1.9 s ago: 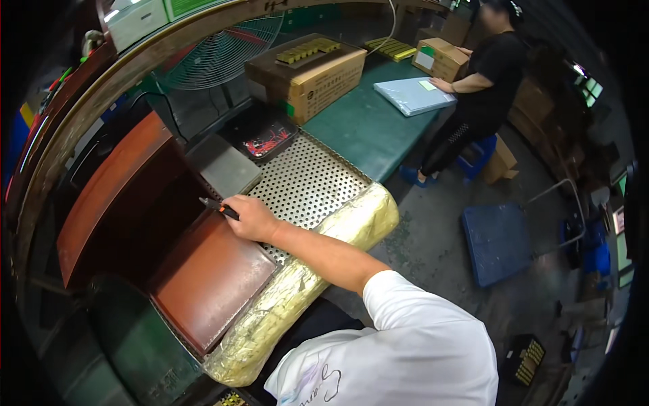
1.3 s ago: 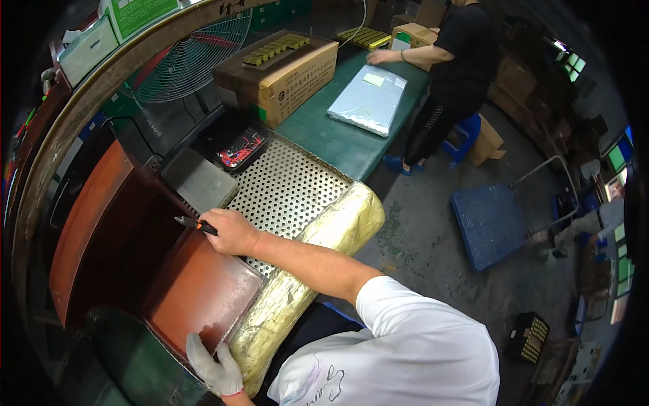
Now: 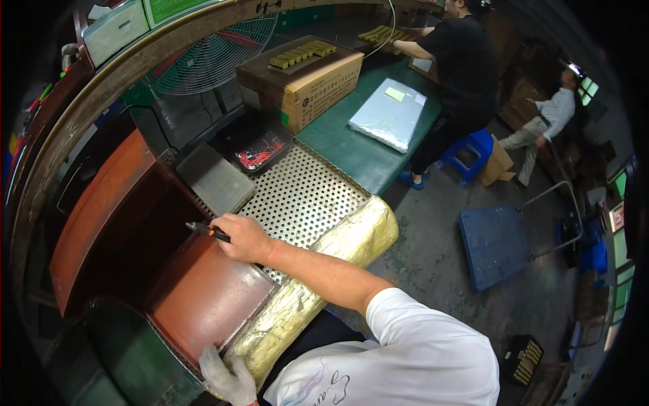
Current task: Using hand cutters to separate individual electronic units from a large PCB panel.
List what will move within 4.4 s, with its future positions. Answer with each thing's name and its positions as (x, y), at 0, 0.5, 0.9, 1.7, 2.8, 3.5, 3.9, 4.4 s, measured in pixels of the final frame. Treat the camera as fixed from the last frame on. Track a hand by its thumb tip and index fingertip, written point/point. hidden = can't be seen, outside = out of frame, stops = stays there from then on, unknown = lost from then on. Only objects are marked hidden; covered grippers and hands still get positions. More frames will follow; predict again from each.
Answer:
black and orange hand cutters: (210, 230) (213, 225) (215, 220) (216, 222) (218, 218) (218, 223) (217, 245) (212, 253)
left hand: (235, 360)/(212, 349) (231, 353)/(211, 344) (219, 359)/(200, 351) (207, 368)/(184, 362) (204, 373)/(183, 363) (208, 377)/(188, 369) (217, 382)/(196, 375) (221, 381)/(204, 374)
right hand: (220, 235)/(214, 227) (223, 232)/(221, 223) (223, 226)/(225, 219) (225, 229)/(224, 220) (226, 225)/(224, 217) (224, 229)/(222, 221) (222, 250)/(214, 240) (223, 257)/(216, 248)

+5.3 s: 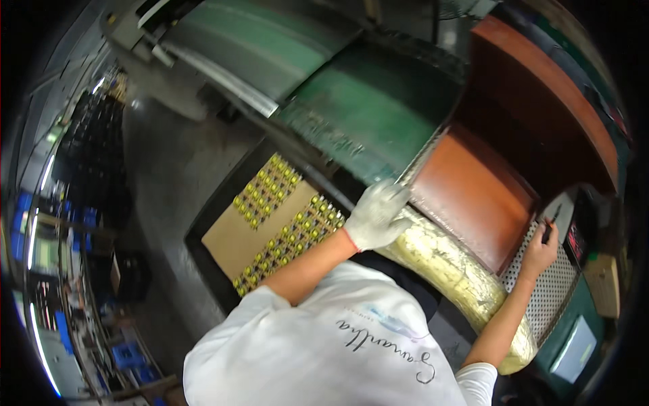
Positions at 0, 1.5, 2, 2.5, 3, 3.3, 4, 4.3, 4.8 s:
left hand: (409, 222)/(405, 198) (445, 208)/(435, 186) (444, 205)/(430, 190) (432, 196)/(423, 184) (271, 226)/(269, 234) (274, 230)/(268, 235) (295, 213)/(289, 216) (297, 205)/(293, 207) (317, 194)/(308, 188)
right hand: (544, 224)/(548, 218) (538, 207)/(537, 199) (539, 206)/(540, 198) (539, 207)/(538, 201) (540, 208)/(541, 202) (538, 207)/(537, 201) (538, 210)/(537, 203) (537, 209)/(536, 203) (537, 210)/(538, 211)

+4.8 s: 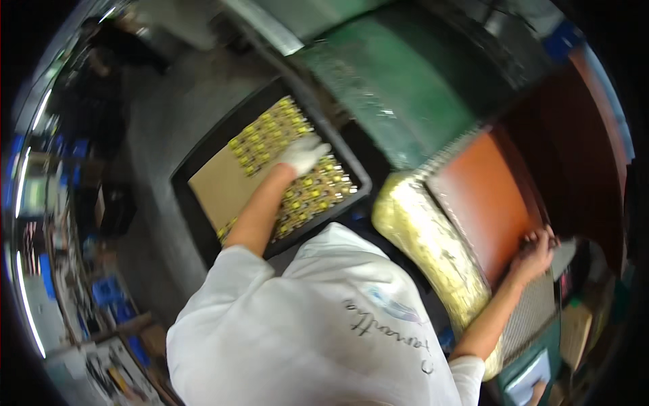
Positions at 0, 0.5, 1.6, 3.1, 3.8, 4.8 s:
black and orange hand cutters: (551, 244) (540, 220) (539, 213) stops
left hand: (324, 148)/(313, 139) (357, 130)/(362, 107) (423, 170)/(434, 150) (430, 137)/(427, 130) (432, 145)/(431, 135) (432, 146)/(432, 136)
right hand: (545, 229)/(546, 231) (530, 216)/(530, 212) (531, 213)/(529, 210) (536, 212)/(536, 206) stops

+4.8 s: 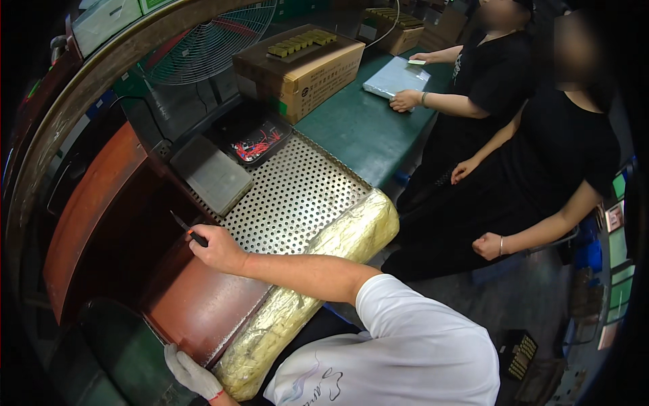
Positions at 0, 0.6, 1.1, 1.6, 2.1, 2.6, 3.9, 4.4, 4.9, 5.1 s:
black and orange hand cutters: (190, 231) (191, 231) (188, 230) (189, 231) (195, 219) (202, 207) (211, 202) (213, 199) (220, 195) (228, 190)
left hand: (177, 354)/(171, 346) (177, 354)/(172, 347) (177, 354)/(171, 346) (173, 361)/(166, 352) (172, 359)/(166, 351) (174, 354)/(171, 346) (184, 348)/(172, 342) (210, 365)/(193, 358) (205, 339)/(188, 338) (204, 334)/(188, 337)
right hand: (191, 242)/(189, 237) (192, 242)/(189, 237) (191, 243)/(189, 238) (192, 242)/(190, 238) (194, 231)/(192, 227) (198, 225)/(194, 222) (204, 219)/(200, 215) (203, 219)/(199, 214) (214, 208)/(210, 203) (219, 199)/(216, 195)

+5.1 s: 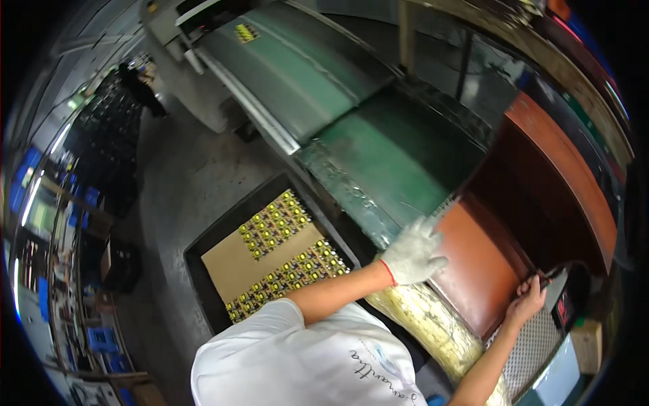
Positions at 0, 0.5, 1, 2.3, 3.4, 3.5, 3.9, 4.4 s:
black and orange hand cutters: (542, 283) (542, 282) (528, 263) (540, 270) (541, 270) (540, 273) (539, 278) (540, 293)
left hand: (441, 258)/(434, 236) (441, 263)/(434, 241) (420, 246)/(422, 234) (417, 242)/(416, 226) (420, 241)/(418, 224) (419, 241)/(418, 225) (418, 245)/(418, 230) (441, 264)/(433, 253)
right hand: (537, 275)/(538, 270) (538, 274)/(538, 268) (521, 264)/(518, 263) (530, 271)/(530, 267) (531, 269)/(531, 266) (531, 271)/(532, 267) (530, 274)/(531, 270) (540, 287)/(537, 287)

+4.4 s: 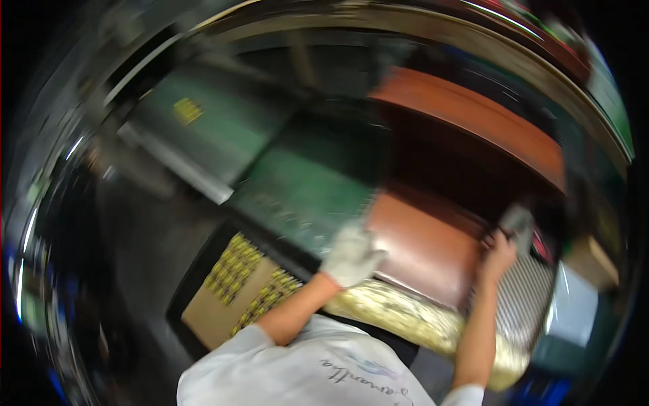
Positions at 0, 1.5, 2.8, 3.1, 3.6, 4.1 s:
black and orange hand cutters: (504, 234) (517, 262) (497, 226) (473, 237) (425, 280) (426, 280)
green PCB panel with yellow components: (187, 111) (204, 102) (370, 210) (405, 239) (402, 235) (391, 237)
left hand: (379, 254)/(369, 247) (224, 106)/(194, 111) (349, 214)/(369, 197) (373, 233)/(400, 229) (371, 230)/(398, 226) (377, 235)/(398, 229)
right hand: (500, 229)/(499, 230) (511, 258)/(514, 254) (480, 230)/(480, 228) (466, 242)/(468, 233) (433, 289)/(434, 276) (435, 295)/(435, 281)

